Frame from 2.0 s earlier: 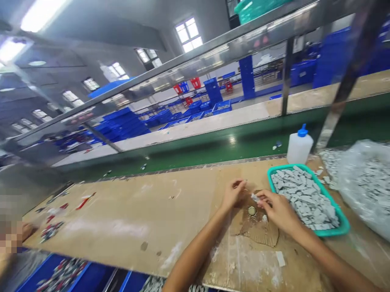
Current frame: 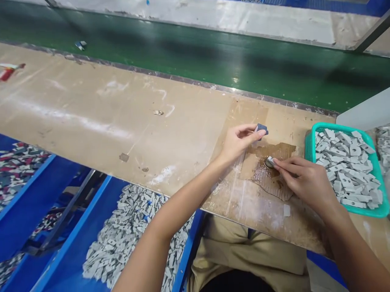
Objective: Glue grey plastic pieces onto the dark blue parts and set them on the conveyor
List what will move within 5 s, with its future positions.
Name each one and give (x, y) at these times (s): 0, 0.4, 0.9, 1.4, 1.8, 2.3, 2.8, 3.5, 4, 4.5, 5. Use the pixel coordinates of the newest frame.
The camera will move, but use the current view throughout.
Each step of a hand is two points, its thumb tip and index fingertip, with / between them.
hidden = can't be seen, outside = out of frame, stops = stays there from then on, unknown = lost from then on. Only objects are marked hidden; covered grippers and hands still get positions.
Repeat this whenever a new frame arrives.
dark blue plastic part: (261, 129) (265, 132) (275, 153) (278, 161) (265, 161) (236, 141) (225, 109) (165, 68) stops
grey plastic piece: (271, 161) (271, 161) (287, 153) (276, 157) (259, 157) (232, 134) (223, 105) (161, 67) stops
grey plastic piece: hidden hidden hidden hidden hidden hidden hidden hidden (337, 153) (299, 159) (297, 154)
left hand: (268, 133)/(265, 132) (272, 137)/(268, 133) (268, 158)/(278, 155) (276, 163)/(282, 160) (279, 162)/(278, 158) (258, 146)/(255, 131) (257, 103)/(248, 101) (264, 112)/(262, 97) (297, 148)/(288, 135) (303, 164)/(296, 153) (309, 161)/(289, 148)
right hand: (279, 165)/(271, 163) (277, 165)/(272, 164) (300, 157)/(296, 151) (295, 163)/(285, 156) (292, 162)/(275, 156) (356, 145)/(363, 125) (325, 153)/(323, 139) (318, 151)/(316, 146) (341, 157)/(329, 151) (306, 162)/(303, 153) (297, 162)/(295, 156)

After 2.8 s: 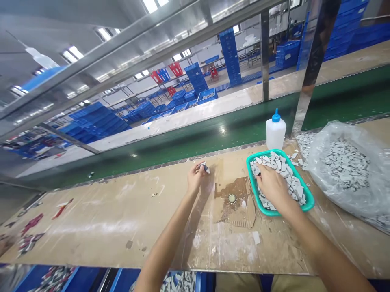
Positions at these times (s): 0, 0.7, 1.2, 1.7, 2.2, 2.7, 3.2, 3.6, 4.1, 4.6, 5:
dark blue plastic part: (204, 167) (134, 173) stops
grey plastic piece: (203, 165) (132, 174) stops
grey plastic piece: hidden hidden (239, 180) (230, 192) (227, 189) (228, 187) (227, 187) (227, 188) (229, 188) stops
left hand: (206, 164)/(204, 163) (215, 165)/(211, 156) (223, 186)/(226, 176) (229, 195)/(235, 186) (228, 192)/(228, 186) (229, 192)/(229, 189) (227, 190)/(226, 189) (228, 191)/(226, 191) (227, 192)/(225, 188) (226, 190)/(227, 190) (228, 194)/(229, 193)
right hand: (261, 175)/(257, 165) (258, 175)/(256, 171) (241, 182)/(238, 180) (229, 193)/(231, 186) (228, 195)/(227, 191) (231, 191)/(227, 188) (230, 190)/(227, 188) (230, 191)/(228, 188) (229, 193)/(227, 187) (231, 193)/(228, 192) (230, 194)/(229, 193)

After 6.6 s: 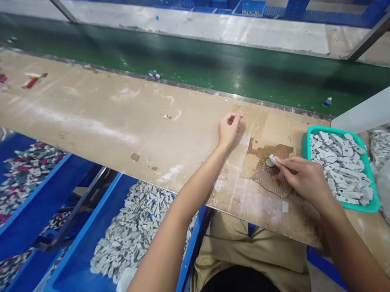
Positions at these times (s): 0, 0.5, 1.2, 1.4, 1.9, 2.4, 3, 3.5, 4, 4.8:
dark blue plastic part: (327, 102) (327, 102) (327, 102) (327, 102) (301, 92) (296, 105) (285, 146) (288, 155) (294, 153) (294, 152)
grey plastic piece: (273, 160) (266, 160) (276, 155) (282, 158) (281, 160) (281, 159) (302, 150) (299, 153) (290, 150) (288, 149)
left hand: (240, 115)/(242, 119) (241, 114)/(244, 121) (246, 119)/(247, 122) (268, 120)/(272, 119) (295, 100)/(291, 97) (284, 107)/(278, 106) (279, 152)/(271, 145) (284, 166)/(277, 154) (285, 162)/(279, 152) (284, 160)/(277, 154)
right hand: (278, 163)/(273, 164) (275, 165)/(269, 163) (282, 161)/(273, 160) (282, 162)/(269, 159) (277, 163)/(268, 163) (279, 162)/(267, 158) (302, 159)/(295, 149) (300, 162)/(298, 150) (298, 161)/(294, 150) (290, 161)/(278, 154)

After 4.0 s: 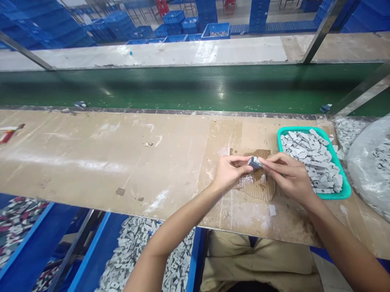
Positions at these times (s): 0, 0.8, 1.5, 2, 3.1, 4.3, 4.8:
dark blue plastic part: (255, 164) (251, 164) (223, 148) (225, 149) (218, 107) (197, 100) (197, 100)
grey plastic piece: (254, 160) (249, 160) (222, 142) (223, 143) (214, 108) (193, 104) (193, 104)
dark blue plastic part: (326, 108) (326, 108) (326, 108) (326, 108) (326, 108) (269, 143) (239, 147)
grey plastic piece: hidden hidden hidden hidden hidden (297, 151) (262, 161)
left hand: (257, 170)/(253, 160) (257, 168)/(251, 162) (228, 151)/(224, 142) (230, 154)/(229, 143) (244, 99)/(240, 94) (232, 144)/(229, 142) (235, 144)/(236, 140)
right hand: (267, 167)/(259, 159) (261, 168)/(250, 163) (316, 142)/(318, 127) (291, 166)/(285, 156) (304, 168)/(289, 168) (303, 161)/(294, 155) (268, 163)/(260, 160)

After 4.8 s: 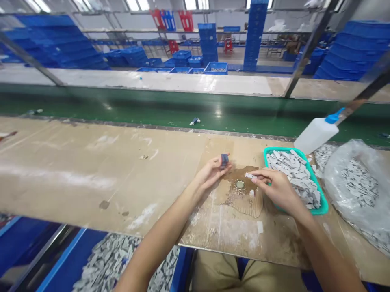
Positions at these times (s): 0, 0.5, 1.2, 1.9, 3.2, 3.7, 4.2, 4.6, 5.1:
dark blue plastic part: (225, 160) (222, 162) (225, 163) (241, 178) hidden hidden (225, 173) (221, 168) (219, 148)
grey plastic piece: (249, 175) (242, 182) (241, 182) (248, 176) hidden hidden (225, 168) (220, 163) (218, 145)
left hand: (225, 160)/(227, 156) (229, 162)/(229, 161) (231, 164)/(231, 162) (245, 185)/(241, 178) unknown
right hand: (254, 177)/(248, 175) (243, 184)/(239, 186) (241, 185)/(238, 186) (253, 176)/(244, 173) unknown

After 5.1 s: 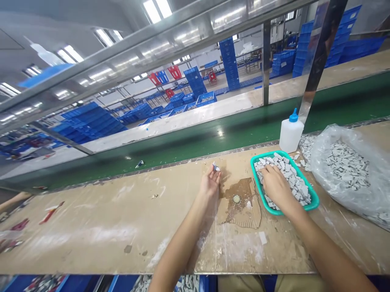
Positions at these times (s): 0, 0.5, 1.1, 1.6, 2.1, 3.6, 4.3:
dark blue plastic part: (216, 169) (200, 151) stops
grey plastic piece: (214, 165) (198, 152) stops
dark blue plastic part: (267, 136) (267, 136) (267, 136) (267, 136) (267, 136) (213, 173) (203, 178)
grey plastic piece: hidden hidden hidden (238, 175) (240, 178) (239, 186) (232, 199)
left hand: (213, 167)/(213, 164) (211, 152)/(212, 148) (216, 168)/(218, 163) (233, 182)/(235, 171) (238, 180)/(239, 180) (214, 172)/(213, 172) (212, 175)/(210, 171)
right hand: (267, 176)/(260, 175) (271, 180)/(258, 174) (258, 174)/(250, 168) (236, 175)/(239, 176) (242, 181)/(236, 179) (243, 187)/(236, 186) (233, 201)/(236, 202)

